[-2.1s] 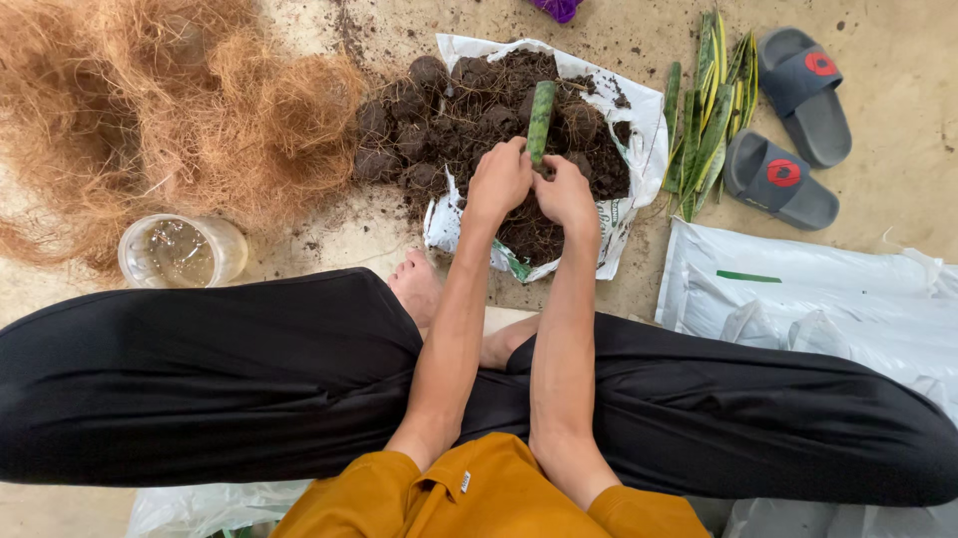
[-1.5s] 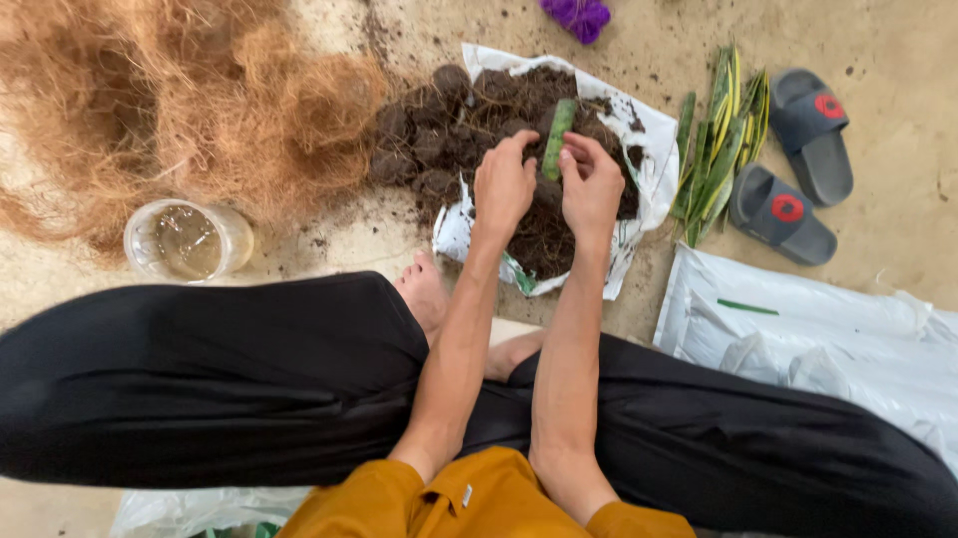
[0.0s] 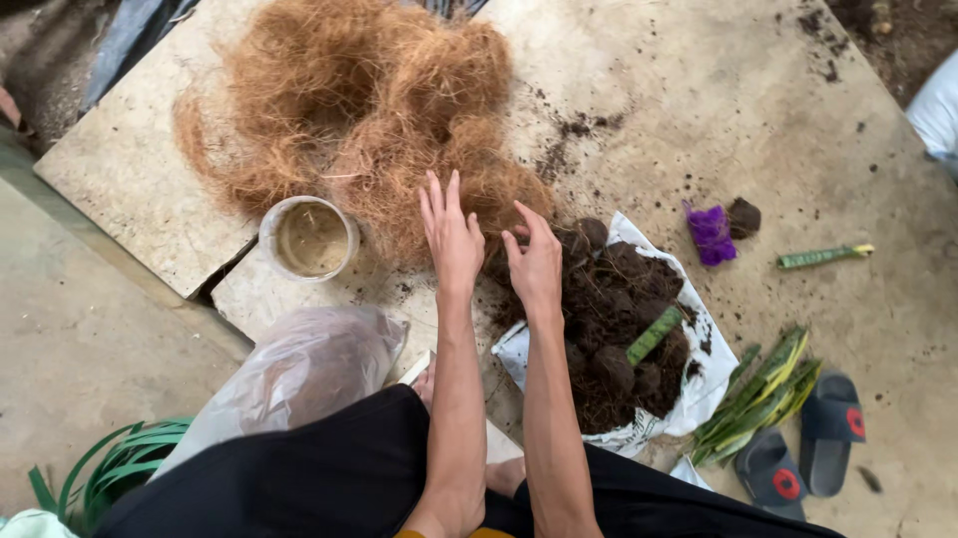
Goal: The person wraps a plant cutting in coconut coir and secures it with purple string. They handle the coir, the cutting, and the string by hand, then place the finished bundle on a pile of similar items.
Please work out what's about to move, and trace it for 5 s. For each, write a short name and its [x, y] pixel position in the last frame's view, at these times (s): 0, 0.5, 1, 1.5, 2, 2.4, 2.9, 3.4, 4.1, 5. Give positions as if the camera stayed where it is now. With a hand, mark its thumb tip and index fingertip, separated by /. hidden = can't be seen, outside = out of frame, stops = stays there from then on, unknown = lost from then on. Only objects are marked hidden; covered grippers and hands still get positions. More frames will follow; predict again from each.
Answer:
handful of brown coconut coir: [497, 187] [488, 187] [524, 176] [466, 198] [482, 223] [475, 240] [517, 231] [473, 253] [559, 229] [761, 456]
left hand: [472, 214]/[452, 168] [479, 209]/[477, 200] [479, 215]/[460, 206] [433, 219]/[474, 199] [441, 224]/[478, 206] [446, 215]/[464, 210] [477, 236]/[489, 202] [432, 217]/[423, 189] [542, 244]/[540, 238] [774, 452]/[743, 381]
right hand: [505, 230]/[517, 197] [486, 223]/[497, 190] [539, 205]/[558, 178] [502, 245]/[475, 244] [487, 248]/[511, 211] [495, 248]/[492, 235] [528, 214]/[527, 199] [498, 256]/[488, 249] [584, 253]/[614, 234] [821, 471]/[855, 465]

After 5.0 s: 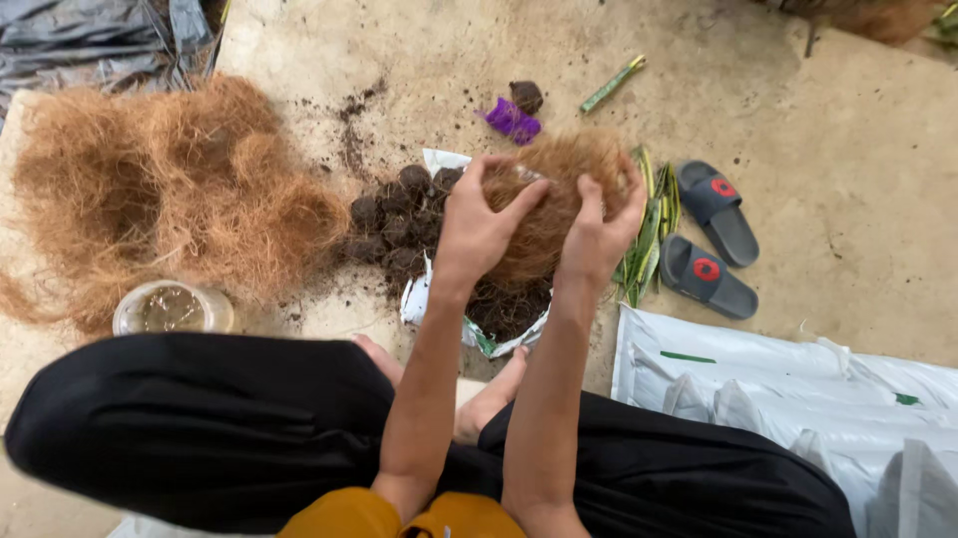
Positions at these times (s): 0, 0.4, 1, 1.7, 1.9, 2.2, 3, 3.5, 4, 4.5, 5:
handful of brown coconut coir: [552, 202] [525, 219] [523, 248] [523, 238] [514, 228] [512, 215] [521, 214] [506, 208] [486, 197] [515, 230] [514, 221]
left hand: [544, 187]/[513, 160] [514, 168]/[477, 144] [522, 239]/[478, 200] [511, 223]/[494, 204] [498, 214]/[472, 192] [475, 192]/[461, 159] [491, 211]/[503, 187] [482, 203]/[492, 188] [501, 222]/[503, 201] [501, 223]/[511, 214] [484, 199]/[499, 207]
right hand: [593, 181]/[617, 163] [579, 205]/[571, 200] [573, 251]/[573, 236] [570, 217]/[566, 205] [594, 220]/[574, 202] [564, 214]/[575, 191] [604, 229]/[570, 192] [550, 218]/[563, 185] [489, 257]/[486, 201] [537, 210]/[534, 212] [542, 207]/[536, 203]

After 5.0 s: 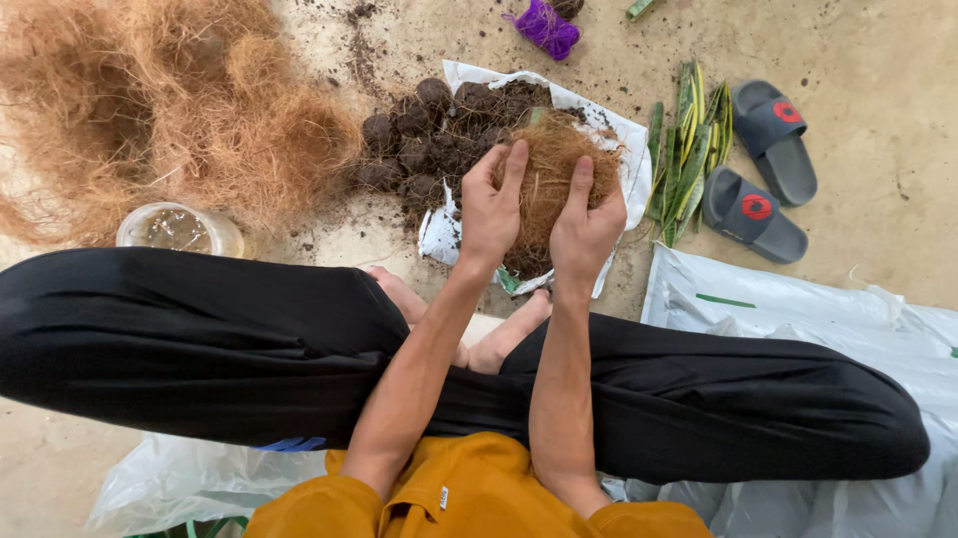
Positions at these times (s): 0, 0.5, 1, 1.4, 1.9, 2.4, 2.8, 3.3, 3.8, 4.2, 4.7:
handful of brown coconut coir: [552, 176] [543, 165] [547, 174] [569, 175] [551, 168] [562, 168] [527, 153] [538, 172] [537, 170] [527, 162] [538, 201]
left hand: [520, 150]/[534, 160] [526, 159]/[521, 153] [532, 169]/[502, 168] [553, 177]/[555, 177] [504, 150]/[497, 154] [535, 161]/[528, 171] [465, 143]/[471, 152] [513, 153]/[522, 152] [494, 139]/[491, 176] [477, 130]/[483, 162] [525, 160]/[498, 183]
right hand: [586, 161]/[578, 155] [573, 173]/[581, 152] [566, 165]/[568, 156] [597, 161]/[599, 160] [574, 162]/[581, 161] [598, 162]/[612, 157] [553, 166]/[563, 158] [575, 158]/[564, 161] [595, 159]/[579, 159] [582, 161]/[577, 160] [615, 175]/[646, 134]

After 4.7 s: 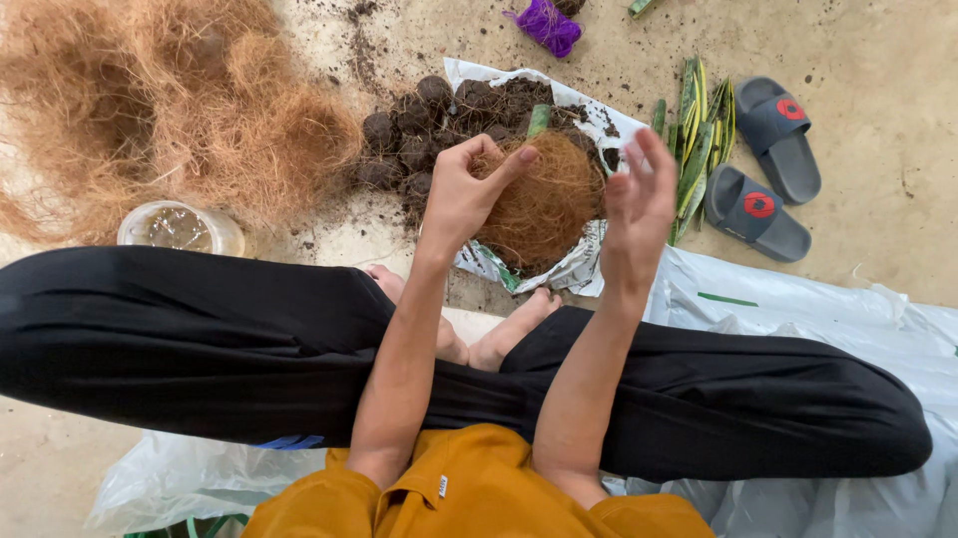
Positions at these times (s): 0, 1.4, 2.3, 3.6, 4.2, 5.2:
handful of brown coconut coir: [540, 197] [548, 165] [539, 192] [546, 148] [593, 137] [541, 155]
left hand: [527, 157]/[500, 180] [511, 143]/[495, 181] [515, 142]/[513, 132] [534, 169]/[510, 128] [546, 172]/[552, 156] [532, 160]/[509, 124]
right hand: [617, 171]/[648, 130] [583, 154]/[595, 165] [574, 172]/[565, 172] [562, 169]/[579, 144] [598, 159]/[626, 138] [535, 198]/[553, 164]

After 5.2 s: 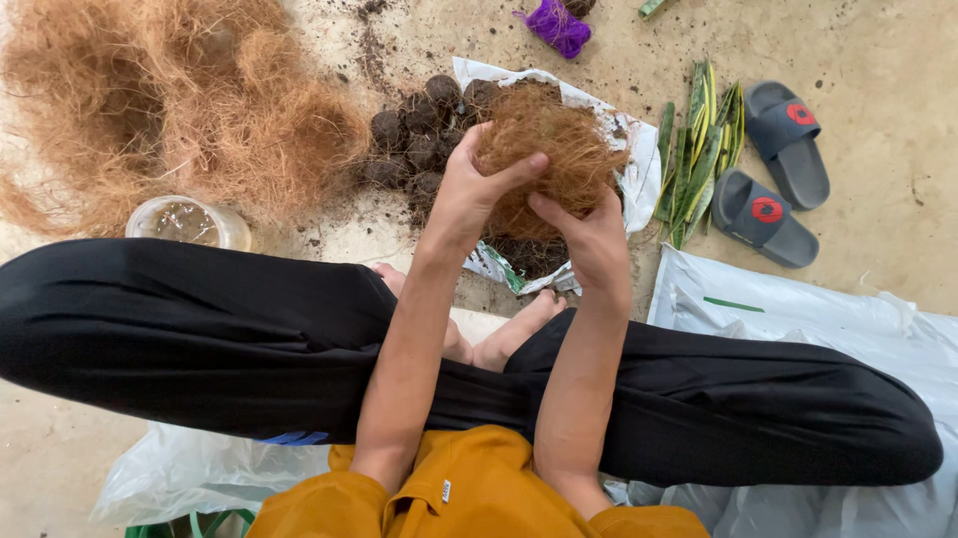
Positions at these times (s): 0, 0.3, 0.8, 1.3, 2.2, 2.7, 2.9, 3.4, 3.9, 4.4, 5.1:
green snake plant cutting in a soil ball: [551, 123] [551, 123] [551, 123] [551, 123] hidden hidden hidden hidden hidden hidden [544, 147]
handful of brown coconut coir: [546, 155] [544, 173] [521, 176] [533, 196] [547, 149] [565, 149] [531, 162] [537, 176] [510, 169] [496, 171] [492, 167]
left hand: [537, 161]/[514, 124] [546, 176]/[535, 139] [518, 147]/[512, 128] [546, 184]/[530, 130] [554, 173]/[498, 102] [411, 132]/[455, 98] [441, 132]/[494, 112] [472, 148]/[532, 115] [465, 157]/[513, 127] [452, 156]/[497, 126] [426, 157]/[477, 121]
right hand: [540, 199]/[558, 165] [569, 175]/[574, 158] [558, 182]/[566, 170] [564, 184]/[560, 173] [571, 176]/[578, 150] [581, 171]/[592, 146] [554, 189]/[564, 157] [566, 183]/[602, 120] [499, 173]/[510, 118] [525, 155]/[530, 113] [552, 179]/[562, 161]

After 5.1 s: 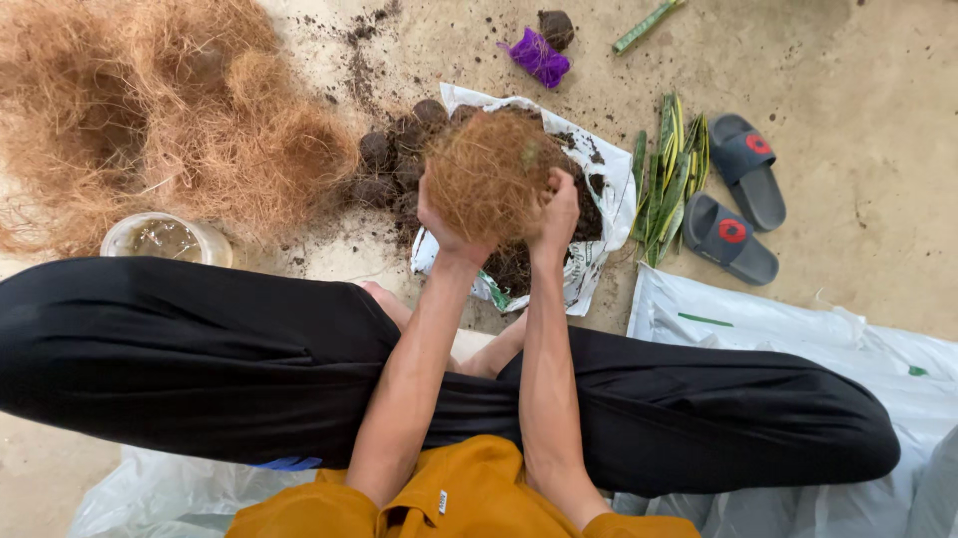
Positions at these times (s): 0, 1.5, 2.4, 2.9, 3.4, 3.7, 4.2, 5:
green snake plant cutting in a soil ball: [533, 158] [600, 126] [641, 133] [538, 139] [512, 147] [508, 149] [524, 154] [556, 172]
handful of brown coconut coir: [488, 176] [488, 175] [504, 186] [482, 204] [476, 210] [510, 221] [512, 226] [530, 228]
left hand: [424, 167]/[474, 133] [407, 157]/[474, 115] [420, 156]/[488, 123] [426, 158]/[494, 136] [433, 155]/[493, 141] [436, 156]/[497, 140] [464, 152]/[507, 142] [540, 192]/[534, 130]
right hand: [541, 189]/[549, 172] [599, 158]/[597, 139] [607, 178]/[644, 139] [505, 195]/[550, 138] [479, 213]/[533, 139] [599, 158]/[575, 138] [566, 158]/[551, 147] [591, 162]/[585, 149]

